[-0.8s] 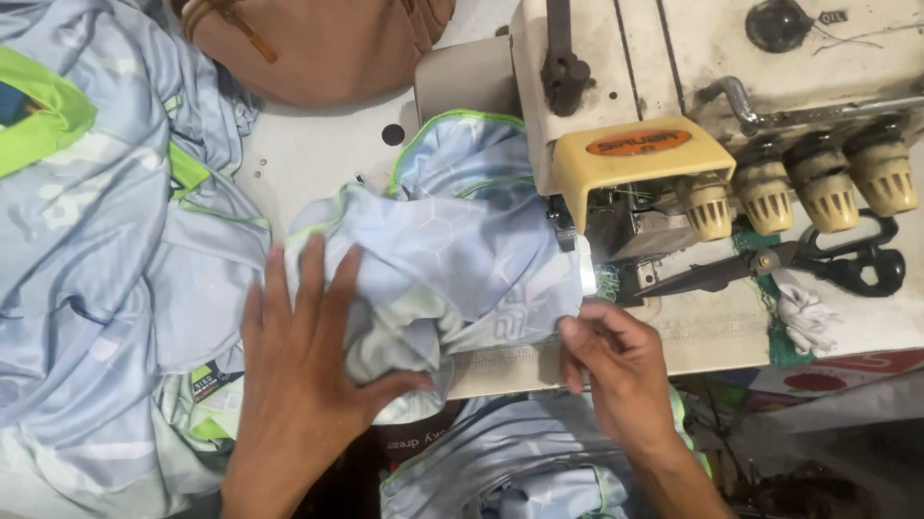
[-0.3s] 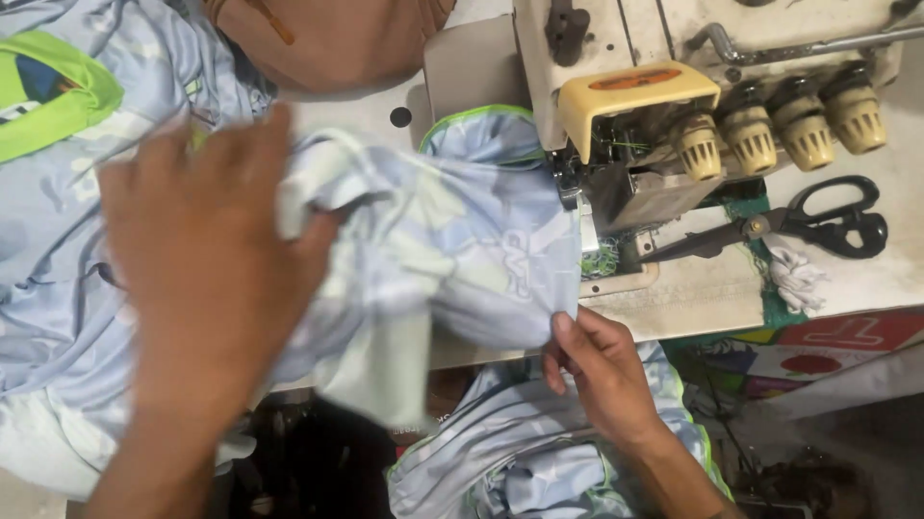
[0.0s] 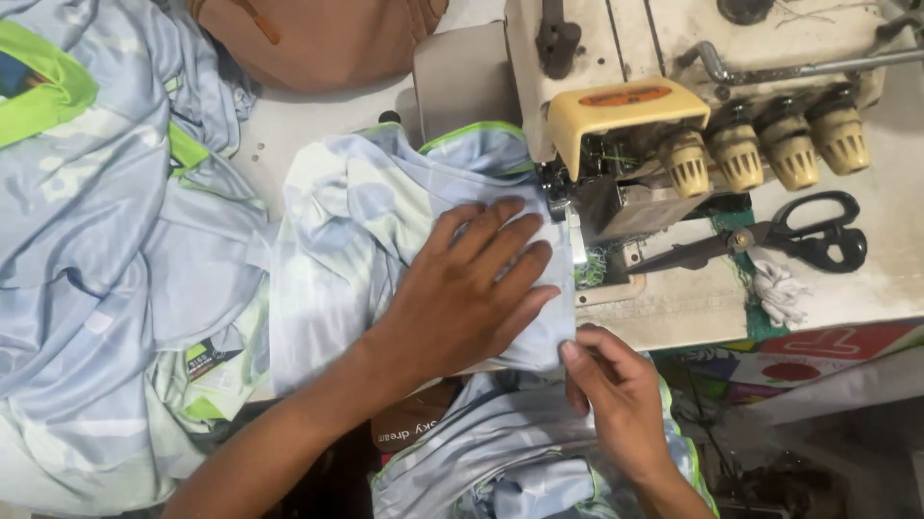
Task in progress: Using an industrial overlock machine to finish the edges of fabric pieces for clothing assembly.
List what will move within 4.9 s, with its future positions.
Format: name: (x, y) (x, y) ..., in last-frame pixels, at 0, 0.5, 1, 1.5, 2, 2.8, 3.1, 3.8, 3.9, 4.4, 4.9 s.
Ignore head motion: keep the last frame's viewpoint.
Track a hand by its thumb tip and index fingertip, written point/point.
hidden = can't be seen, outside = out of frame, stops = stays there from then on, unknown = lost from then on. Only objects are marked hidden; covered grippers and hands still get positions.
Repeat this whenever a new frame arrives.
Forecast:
light blue jersey with green edging: (397, 245) (422, 223) (408, 284) (392, 260) (362, 257) (325, 235) (333, 227) (325, 263) (324, 259) (320, 244) (362, 252)
left hand: (555, 294)/(542, 257) (456, 325)/(394, 213) (366, 235)/(298, 221) (559, 291)/(543, 242) (506, 155)/(499, 131) (76, 242)/(49, 242) (402, 329)/(385, 266) (567, 279)/(545, 245) (561, 282)/(543, 241) (534, 198)/(514, 154) (414, 246)/(368, 207)
right hand: (566, 350)/(557, 357) (571, 298)/(565, 284) (540, 323)/(524, 348) (576, 339)/(565, 360) (569, 288)/(562, 300) (558, 291)/(559, 304) (542, 313)/(534, 306) (576, 343)/(582, 369) (577, 345)/(581, 368) (564, 292)/(569, 287) (573, 316)/(582, 281)

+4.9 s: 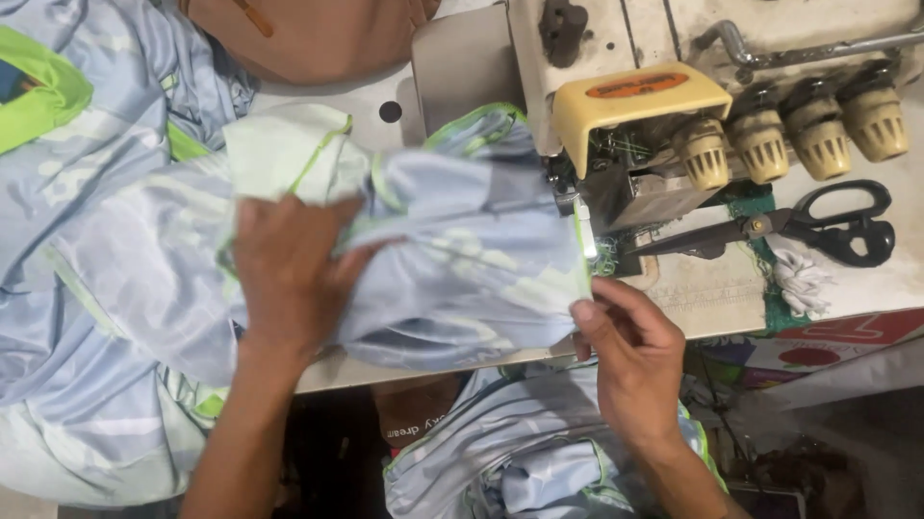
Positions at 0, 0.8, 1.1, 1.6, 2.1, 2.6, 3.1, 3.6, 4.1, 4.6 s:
light blue jersey with green edging: (361, 252) (325, 235) (336, 223) (334, 224) (336, 221) (324, 227) (306, 241) (276, 266) (283, 291) (274, 295)
black scissors: (767, 225) (767, 225) (767, 225) (767, 225) (767, 225) (767, 225) (767, 225) (698, 320) (599, 235) (572, 218)
left hand: (414, 244)/(366, 205) (547, 229)/(539, 184) (559, 263)/(555, 254) (549, 240)/(547, 211) (545, 232)/(548, 211) (537, 217)/(541, 197) (531, 203)/(526, 153) (446, 233)/(424, 167) (474, 284)/(429, 264) (476, 296)/(435, 281)
right hand: (578, 313)/(587, 277) (572, 276)/(577, 274) (579, 264)/(582, 282) (578, 230)/(614, 280) (581, 226)/(593, 265) (670, 277)/(689, 236) (699, 268)/(698, 244) (651, 345)/(674, 370) (567, 273)/(605, 248) (542, 258)/(566, 230)

